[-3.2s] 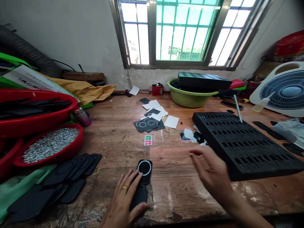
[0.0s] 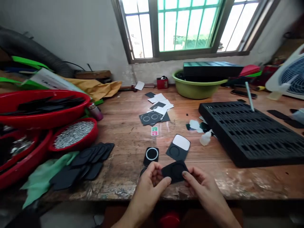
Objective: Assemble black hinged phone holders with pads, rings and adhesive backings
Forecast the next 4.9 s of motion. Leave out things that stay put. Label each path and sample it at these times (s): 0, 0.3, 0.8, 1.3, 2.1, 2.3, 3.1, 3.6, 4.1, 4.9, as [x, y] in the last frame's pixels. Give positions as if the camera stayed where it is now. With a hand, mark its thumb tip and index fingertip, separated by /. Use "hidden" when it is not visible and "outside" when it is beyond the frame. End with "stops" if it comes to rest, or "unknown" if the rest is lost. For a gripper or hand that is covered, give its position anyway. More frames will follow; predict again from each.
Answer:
black hinged phone holder: [150, 163] [151, 167] [149, 193] [153, 192] [154, 191] [154, 192] [154, 189] [154, 190] [156, 188] [159, 193]
black pad with embossed ring: [174, 172] [178, 166] [163, 177] [164, 181] [164, 181] [164, 181] [164, 179] [164, 181] [166, 181] [170, 183]
left hand: [171, 179]/[164, 172] [152, 174]/[147, 151] [149, 187]/[153, 175] [153, 188]/[159, 175] [154, 188]/[159, 175] [155, 183]/[159, 176] [154, 181]/[158, 174] [156, 181]/[159, 175] [158, 184]/[162, 176] [160, 184]/[165, 177]
right hand: [184, 172]/[184, 179] [183, 163]/[186, 170] [168, 171]/[170, 177] [169, 174]/[172, 181] [168, 175]/[172, 182] [168, 175]/[173, 183] [169, 177]/[172, 184] [171, 177]/[172, 184] [176, 178]/[178, 184] [175, 180]/[184, 176]

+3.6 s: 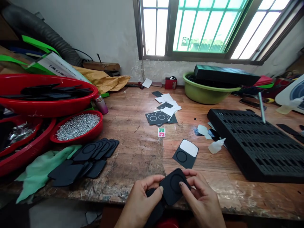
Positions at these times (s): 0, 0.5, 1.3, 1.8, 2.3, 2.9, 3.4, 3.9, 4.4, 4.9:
black hinged phone holder: [162, 195] [166, 194] [170, 199] [119, 175] [83, 158] hidden hidden hidden hidden hidden
black and white pad backing sheet: [186, 153] [186, 153] [186, 153] [186, 153] [186, 153] [185, 153] [190, 156] [175, 151] stops
black pad with embossed ring: [175, 186] [176, 187] [182, 190] [130, 164] [92, 145] hidden hidden hidden hidden hidden
black slotted foam tray: [257, 141] [257, 141] [257, 141] [257, 141] [257, 141] [257, 141] [257, 141] [257, 141] [265, 137] [283, 129]
left hand: [167, 186]/[169, 179] [170, 190]/[172, 180] [173, 191]/[175, 182] unknown
right hand: [183, 183]/[182, 191] [187, 184]/[188, 192] [188, 188]/[196, 184] unknown

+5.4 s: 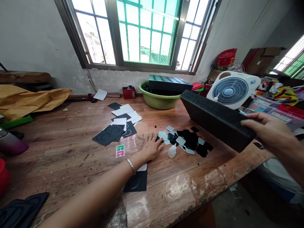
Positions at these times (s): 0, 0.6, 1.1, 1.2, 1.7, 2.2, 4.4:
black and white pad backing sheet: [137, 179] [137, 179] [137, 179] [137, 179] [137, 179] [137, 179] [143, 172]
black slotted foam tray: [216, 119] [202, 137] [201, 142] [197, 142] [183, 139] [197, 137] [197, 137]
pile of black and white sheets: [119, 124] [119, 124] [119, 124] [119, 124] [119, 124] [119, 124] [130, 139]
left hand: [164, 145]/[163, 139] [163, 143]/[162, 138] [161, 144]/[160, 135] [157, 149]/[159, 139] [120, 185]/[127, 166] [133, 201]/[131, 180] [119, 149]/[118, 143]
right hand: [239, 121]/[242, 120] [201, 162]/[202, 158] [209, 128]/[209, 129] [205, 120]/[206, 120] [192, 116]/[196, 117] [194, 149]/[193, 136] [146, 186]/[144, 174]

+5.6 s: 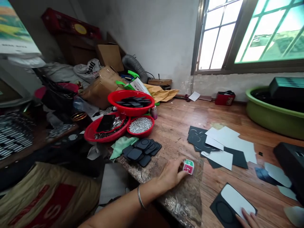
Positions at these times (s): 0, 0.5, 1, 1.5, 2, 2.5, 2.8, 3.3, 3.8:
green and pink sticker card: [188, 167] [178, 155] stops
stack of black hinged phone holders: [142, 151] [142, 151] [144, 153] [144, 153] [151, 157] [172, 165] [172, 164] [166, 168] [162, 169]

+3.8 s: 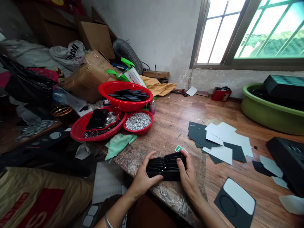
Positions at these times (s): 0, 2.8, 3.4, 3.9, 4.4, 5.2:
black and white pad backing sheet: [236, 201] [236, 201] [236, 201] [236, 201] [238, 199] [221, 137]
stack of black hinged phone holders: [165, 167] [123, 89] hidden hidden hidden hidden
left hand: [161, 177]/[156, 153] [122, 86]/[119, 86] unknown

